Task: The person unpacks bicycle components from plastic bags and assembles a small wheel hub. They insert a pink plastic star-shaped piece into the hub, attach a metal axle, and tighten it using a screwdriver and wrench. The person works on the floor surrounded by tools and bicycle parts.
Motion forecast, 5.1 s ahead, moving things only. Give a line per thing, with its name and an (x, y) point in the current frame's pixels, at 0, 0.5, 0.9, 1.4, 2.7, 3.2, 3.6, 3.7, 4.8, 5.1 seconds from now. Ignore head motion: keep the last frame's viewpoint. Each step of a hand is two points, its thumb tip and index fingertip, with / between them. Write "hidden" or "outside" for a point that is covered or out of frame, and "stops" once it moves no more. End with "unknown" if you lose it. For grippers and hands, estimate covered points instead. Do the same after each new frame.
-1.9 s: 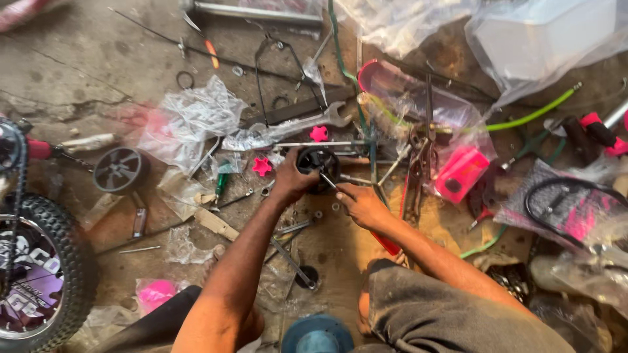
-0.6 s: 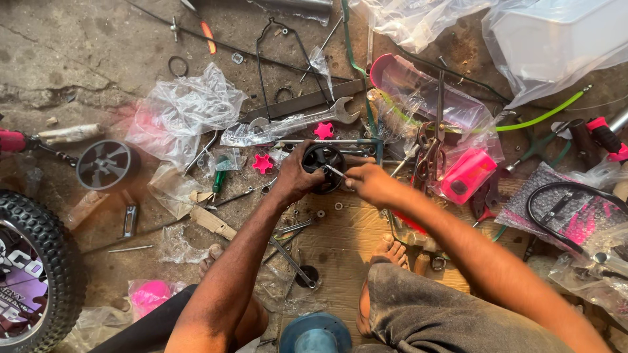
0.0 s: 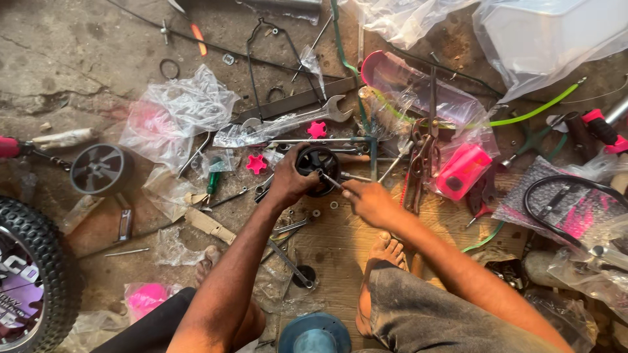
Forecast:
red-handled screwdriver: (359, 199) (360, 211) (361, 218) (358, 223) (382, 194) (380, 197) (375, 187) (379, 200) (388, 179) (363, 206)
right hand: (342, 189)/(341, 185) (340, 191)/(339, 191) (340, 190)/(337, 196) (337, 190)/(332, 196) (363, 191)/(347, 176) (354, 196)/(346, 177) (344, 190)/(345, 188) (345, 199)/(344, 182) (359, 183)/(344, 174) (351, 199)/(346, 186)

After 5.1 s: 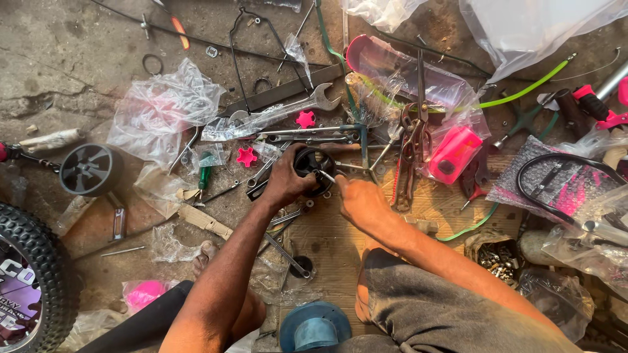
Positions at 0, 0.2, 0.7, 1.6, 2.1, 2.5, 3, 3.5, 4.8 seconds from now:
black training wheel with bracket: (314, 171) (313, 171) (314, 170) (312, 171) (313, 171) (312, 170) (310, 173) (310, 170) (277, 230)
red-handled screwdriver: (359, 198) (359, 198) (364, 184) (362, 190) (361, 195) (368, 180) (371, 149) (366, 183) (391, 174)
pink star-shaped cap: (305, 119) (305, 119) (305, 119) (305, 119) (305, 119) (305, 119) (305, 119) (305, 119) (330, 122)
left hand: (314, 178)/(304, 148) (312, 177)/(304, 148) (312, 177)/(305, 147) (311, 178)/(303, 147) (312, 178)/(301, 146) (310, 178)/(301, 146) (309, 176)/(297, 147) (308, 177)/(297, 146) (217, 212)/(226, 159)
right hand: (347, 192)/(342, 179) (348, 193)/(338, 178) (348, 182)/(337, 172) (342, 186)/(339, 177) (339, 186)/(338, 180) (352, 181)/(342, 173) (347, 169)/(338, 161) (344, 184)/(338, 173) (321, 119)/(330, 104)

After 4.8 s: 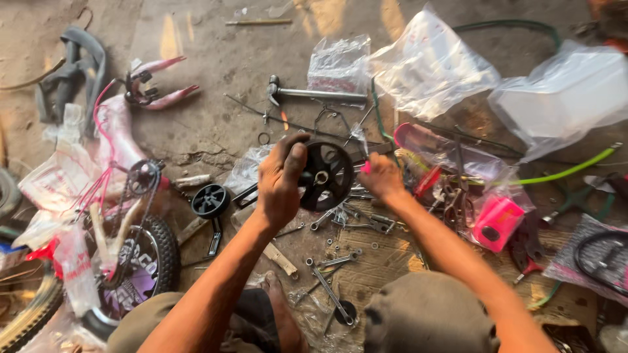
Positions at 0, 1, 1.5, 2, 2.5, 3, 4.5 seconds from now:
black training wheel with bracket: (322, 176) (329, 184) (313, 197) (328, 192) (349, 201) (342, 191) (304, 186)
pink star-shaped cap: (366, 168) (374, 187) (341, 195) (395, 153) (375, 147) (376, 148) (338, 184)
left hand: (298, 148)/(304, 138) (305, 171)/(305, 140) (264, 155)/(304, 155) (287, 151)/(300, 153) (305, 169)/(326, 170) (310, 202)/(335, 165) (297, 209)/(297, 147)
right hand: (361, 168)/(368, 160) (393, 192)/(359, 169) (344, 212)/(336, 178) (390, 169)/(396, 137) (382, 150)/(382, 130) (388, 158)/(382, 146) (336, 203)/(342, 186)

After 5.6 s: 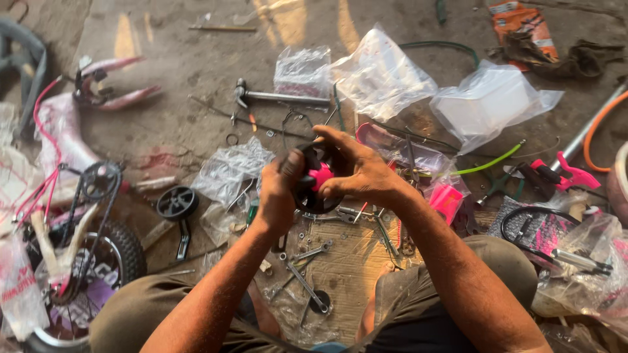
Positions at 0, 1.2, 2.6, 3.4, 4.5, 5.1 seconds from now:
black training wheel with bracket: (318, 176) (319, 181) (341, 163) (508, 159) stops
black training wheel with bracket: (177, 203) (177, 203) (177, 203) (174, 188) (368, 159) (310, 150)
pink star-shaped cap: (322, 176) (326, 187) (346, 168) (515, 157) stops
left hand: (292, 150)/(314, 150) (316, 155)/(318, 177) (330, 149)/(331, 148) (172, 198)/(173, 203) (363, 168)/(355, 143) (308, 147)/(305, 135)
right hand: (323, 192)/(317, 132) (332, 201)/(337, 178) (336, 180)/(349, 131) (421, 140)/(428, 139) (377, 154)/(377, 137) (356, 145)/(348, 142)

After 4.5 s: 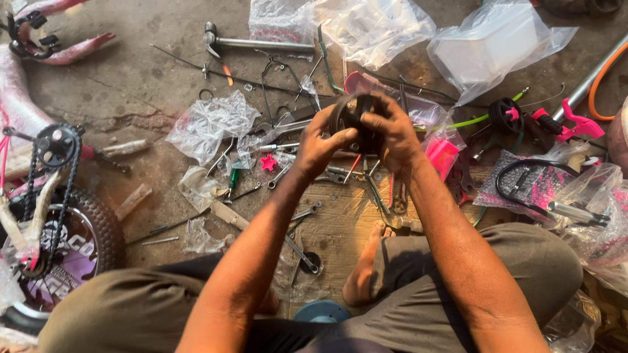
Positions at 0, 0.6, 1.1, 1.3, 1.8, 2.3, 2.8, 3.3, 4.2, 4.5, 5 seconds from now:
black training wheel with bracket: (357, 123) (288, 116) (283, 132) (282, 134) (297, 145) (307, 161) (300, 147) (282, 149) (289, 150) (285, 151) (289, 165)
left hand: (353, 132)/(344, 105) (290, 111)/(286, 97) (274, 106)/(297, 118) (288, 111)/(303, 123) (289, 110)/(301, 139) (299, 115)/(309, 147) (287, 106)/(308, 133) (282, 104)/(307, 126) (284, 109)/(309, 131) (283, 107)/(307, 131) (292, 110)/(302, 146)
right hand: (367, 116)/(367, 97) (345, 108)/(336, 104) (338, 199)/(336, 194) (338, 199)/(336, 196) (341, 139)/(340, 133) (324, 150)/(329, 144) (355, 125)/(354, 122) (342, 185)/(339, 183) (330, 186)/(335, 183) (343, 135)/(341, 122) (319, 153)/(314, 145)

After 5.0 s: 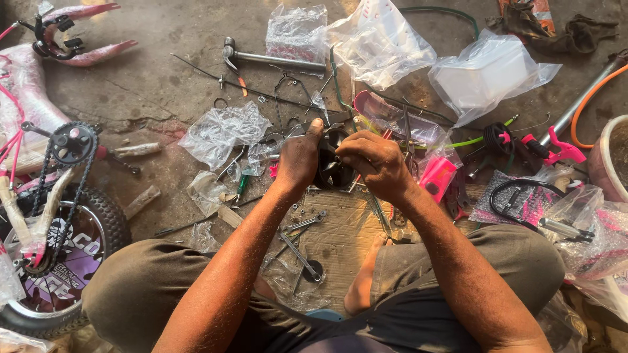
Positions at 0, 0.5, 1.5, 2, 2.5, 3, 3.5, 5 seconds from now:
black training wheel with bracket: (334, 159) (333, 158) (326, 166) (316, 163) (294, 145) (294, 122) (304, 126) (283, 125)
left hand: (317, 120)/(322, 154) (320, 119)/(325, 156) (323, 139)/(324, 150) (311, 134)/(311, 143) (283, 118)/(273, 119) (284, 130)/(275, 117) (291, 130)/(288, 118) (268, 130)/(263, 118)
right hand: (344, 158)/(339, 151) (340, 156)/(336, 151) (336, 157)/(318, 154) (334, 162)/(321, 150) (304, 139)/(295, 127) (308, 109)/(302, 96) (310, 95)/(301, 93) (299, 99)/(289, 95)

